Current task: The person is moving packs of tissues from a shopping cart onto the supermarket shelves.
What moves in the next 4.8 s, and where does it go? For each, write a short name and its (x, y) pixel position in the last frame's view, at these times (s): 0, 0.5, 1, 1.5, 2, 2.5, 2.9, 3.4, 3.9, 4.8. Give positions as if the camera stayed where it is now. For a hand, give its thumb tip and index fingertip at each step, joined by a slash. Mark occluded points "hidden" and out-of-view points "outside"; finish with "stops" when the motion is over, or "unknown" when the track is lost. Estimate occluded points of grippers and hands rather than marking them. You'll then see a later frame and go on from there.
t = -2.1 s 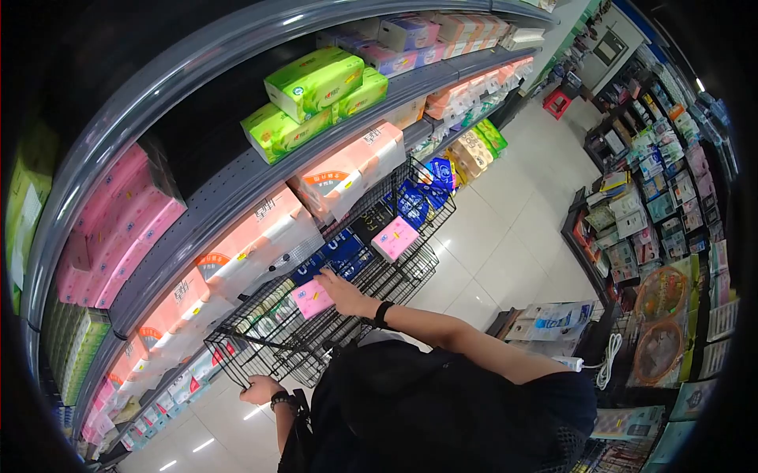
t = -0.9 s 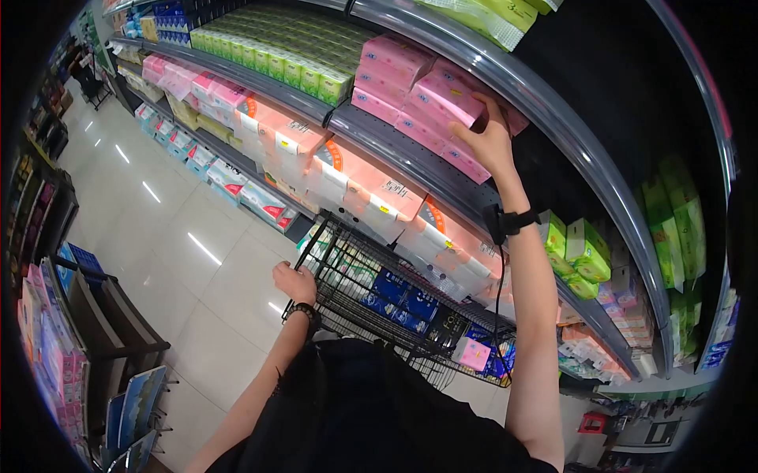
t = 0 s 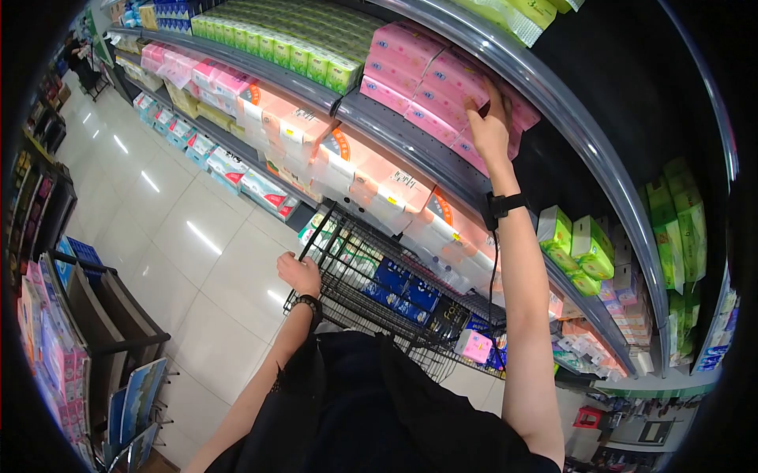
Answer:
right hand: (465, 95)/(487, 73) (450, 115)/(464, 99) (422, 115)/(440, 92) (419, 123)/(433, 98) (415, 125)/(423, 104) stops

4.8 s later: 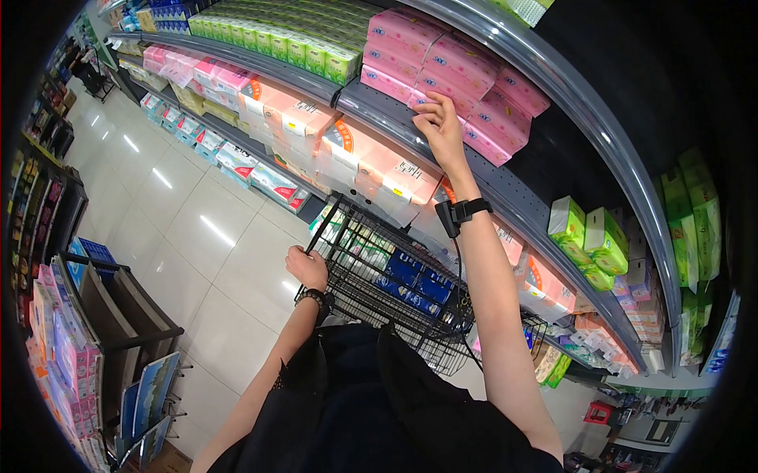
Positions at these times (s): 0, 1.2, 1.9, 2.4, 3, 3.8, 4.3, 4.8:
right hand: (415, 115)/(426, 91) (415, 115)/(426, 91) (400, 288)/(401, 272) (427, 311)/(440, 294) stops

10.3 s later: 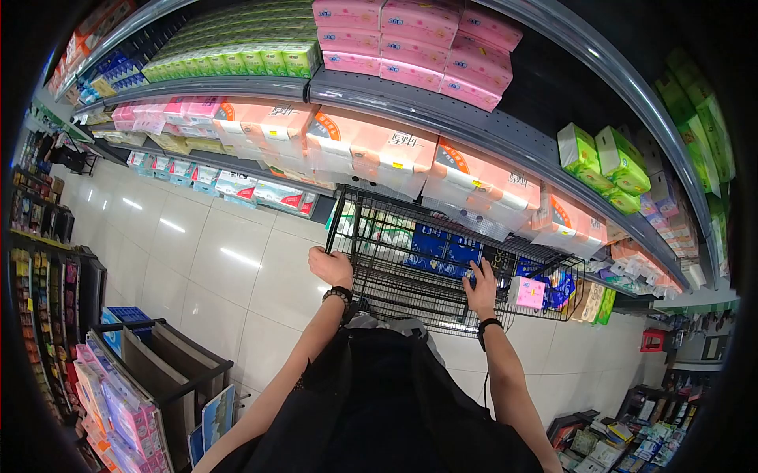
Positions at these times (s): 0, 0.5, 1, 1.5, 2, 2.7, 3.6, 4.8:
pink tissue pack: (528, 292) (528, 292) (528, 292) (528, 292) (528, 292) (528, 292) (519, 291) (499, 51)
black wire shopping cart: (443, 260) (443, 260) (443, 261) (444, 261) (445, 261) (443, 272) (458, 275) (442, 258)

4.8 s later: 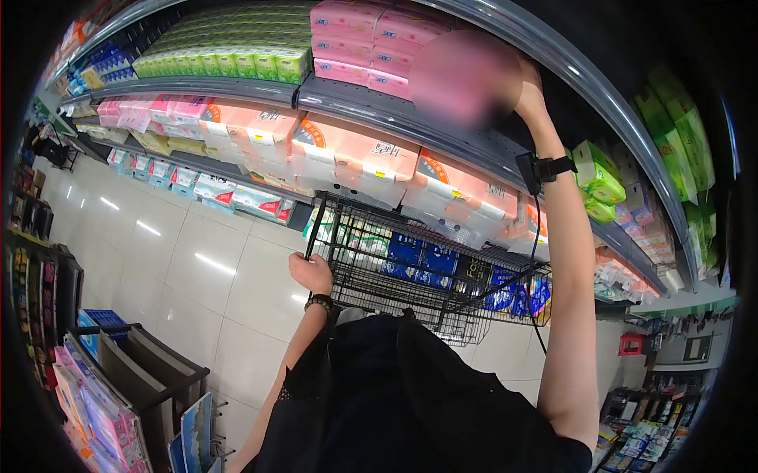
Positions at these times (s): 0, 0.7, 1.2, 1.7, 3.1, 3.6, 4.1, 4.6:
black wire shopping cart: (420, 266) (420, 271) (430, 282) (454, 282) (458, 316) (462, 336) (474, 343) (487, 342)
left hand: (310, 252)/(302, 253) (312, 254)/(305, 254) (314, 255)/(305, 254) (318, 265)/(292, 259) (329, 278)/(295, 260) (323, 306)/(302, 313) (331, 317)/(312, 324) (356, 317)/(347, 322)
right hand: (479, 73)/(493, 43) (419, 267)/(420, 258) (501, 319)/(516, 314) (536, 304)/(555, 303) (538, 337)/(534, 344) (541, 344)/(538, 352) (545, 352)/(541, 360) (557, 350)/(552, 358)

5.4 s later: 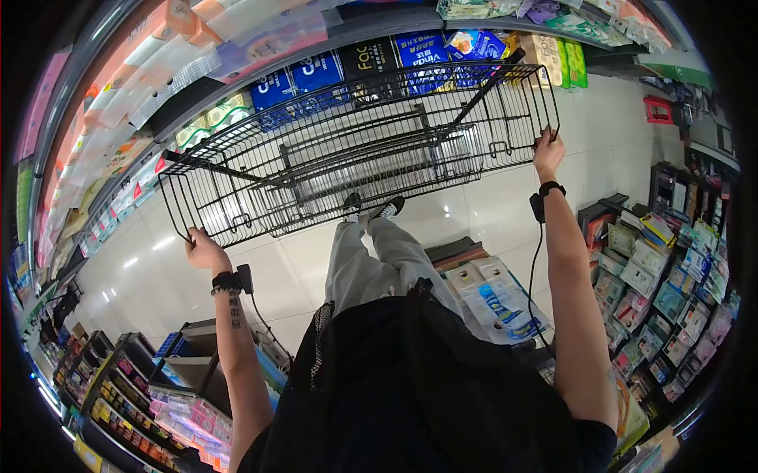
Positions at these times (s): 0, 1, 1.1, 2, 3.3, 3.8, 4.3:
black wire shopping cart: (361, 148) (430, 106) (442, 102) (512, 79) (578, 87) (598, 87) (589, 82)
left hand: (191, 224)/(200, 226) (231, 184)/(232, 175) (241, 173)/(244, 167) (296, 120)/(302, 125) (432, 96)/(425, 106) (504, 89)/(497, 91) (501, 92)/(491, 93)
right hand: (546, 124)/(541, 132) (582, 110)/(577, 118) (586, 108)/(581, 117) (603, 105)/(601, 107) (638, 110)/(635, 113) (646, 113)/(643, 115) (644, 103)/(642, 105)

